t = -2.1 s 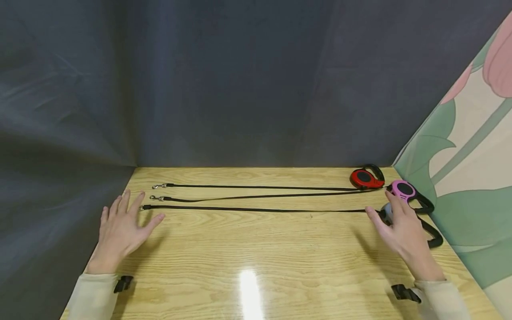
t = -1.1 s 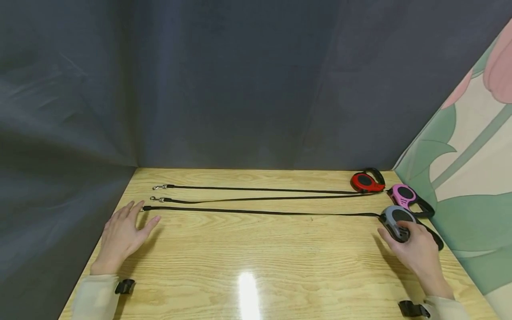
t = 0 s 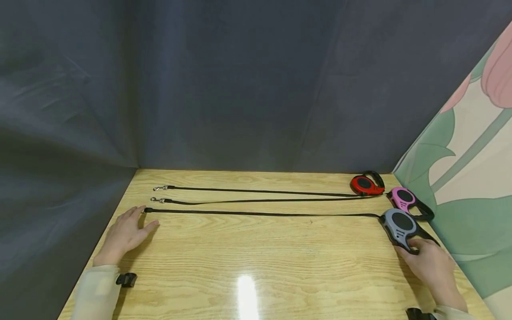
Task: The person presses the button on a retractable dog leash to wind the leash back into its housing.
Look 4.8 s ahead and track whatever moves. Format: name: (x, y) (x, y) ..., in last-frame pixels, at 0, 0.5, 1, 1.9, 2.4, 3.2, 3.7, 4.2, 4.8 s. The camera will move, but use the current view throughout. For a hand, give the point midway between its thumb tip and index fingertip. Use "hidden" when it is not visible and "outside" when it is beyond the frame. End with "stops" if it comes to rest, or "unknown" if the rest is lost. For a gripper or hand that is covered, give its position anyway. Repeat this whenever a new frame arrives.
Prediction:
gray retractable dog leash: (403, 226) (402, 224) (401, 222) (404, 223) (404, 222) (408, 222) (411, 222) (414, 221) (408, 224)
left hand: (156, 213) (157, 214) (147, 215) (145, 228) (140, 221) (132, 220) (124, 215) stops
right hand: (409, 246) (407, 242) (412, 232) (416, 225) (418, 228) (422, 226) (428, 226) stops

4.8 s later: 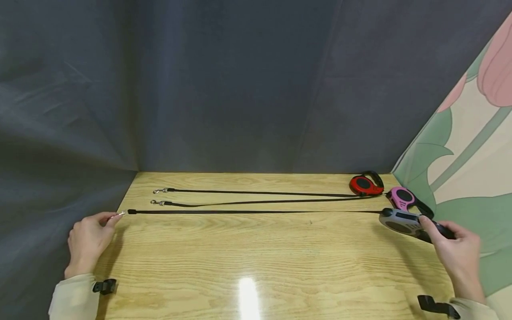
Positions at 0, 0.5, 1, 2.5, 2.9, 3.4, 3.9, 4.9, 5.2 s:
gray retractable dog leash: (406, 222) (394, 225) (382, 225) (353, 218) (345, 217) (338, 219) (333, 218) (318, 217) (314, 218)
left hand: (123, 216) (131, 217) (137, 217) (153, 214) (157, 214) (160, 217) (164, 217) (173, 219) (176, 220)
right hand: (429, 224) (415, 225) (403, 223) (373, 218) (366, 217) (359, 220) (354, 219) (337, 217) (332, 218)

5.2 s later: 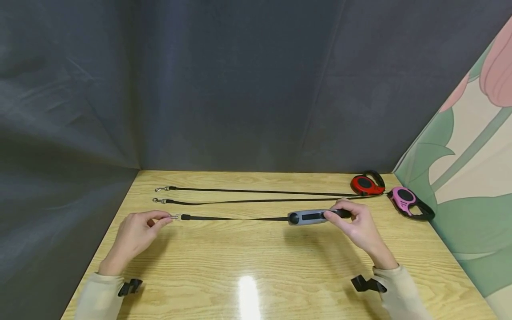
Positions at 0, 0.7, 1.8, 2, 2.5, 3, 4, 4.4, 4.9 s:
gray retractable dog leash: (314, 217) (303, 218) (290, 219) (288, 220) (283, 220) (278, 221) (271, 221) (269, 221) (267, 223)
left hand: (178, 218) (183, 219) (192, 221) (193, 221) (197, 223) (199, 224) (203, 225) (206, 226) (208, 225)
right hand: (333, 216) (320, 218) (307, 219) (305, 220) (299, 221) (295, 221) (286, 221) (284, 222) (281, 222)

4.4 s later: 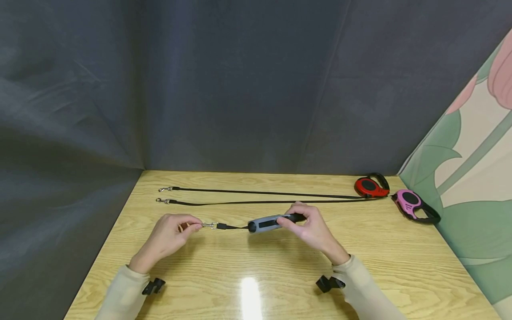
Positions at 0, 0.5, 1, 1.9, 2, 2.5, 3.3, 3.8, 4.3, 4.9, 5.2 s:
gray retractable dog leash: (271, 223) (269, 224) (266, 226) (263, 228) (263, 228) (262, 229) (260, 229) (253, 230) (249, 233) (243, 237) (234, 239)
left hand: (208, 227) (210, 226) (213, 227) (218, 231) (219, 231) (220, 233) (223, 236) (246, 237) (249, 238) (239, 240) (233, 234)
right hand: (286, 224) (284, 224) (282, 226) (278, 228) (278, 228) (276, 229) (275, 229) (270, 230) (265, 232) (261, 239) (258, 237)

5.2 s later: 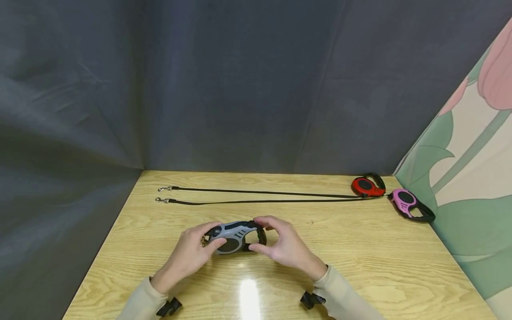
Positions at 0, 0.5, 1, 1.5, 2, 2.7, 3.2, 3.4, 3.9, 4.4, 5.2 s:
gray retractable dog leash: (233, 237) (232, 245) (229, 247) (228, 250) stops
left hand: (231, 232) (229, 234) (229, 248) (225, 253) (223, 246) (208, 227) (200, 223) (196, 220) (185, 212) (179, 205) (173, 203)
right hand: (256, 234) (252, 241) (249, 243) (248, 251) (252, 243) (283, 221) (315, 213) (329, 212) (357, 210) (389, 209) (404, 215)

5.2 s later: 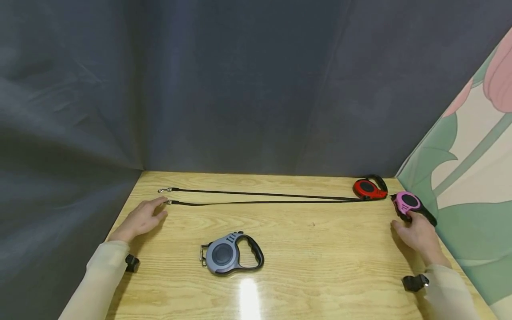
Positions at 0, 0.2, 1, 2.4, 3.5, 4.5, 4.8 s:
pink retractable dog leash: (411, 204) (412, 205) (413, 210) (402, 214) (393, 218) (415, 215) (418, 216)
left hand: (173, 204) (172, 206) (169, 212) (164, 218) (155, 216) (135, 216) (135, 216)
right hand: (407, 218) (409, 218) (411, 219) (413, 211) (404, 212) (425, 213) (428, 213)

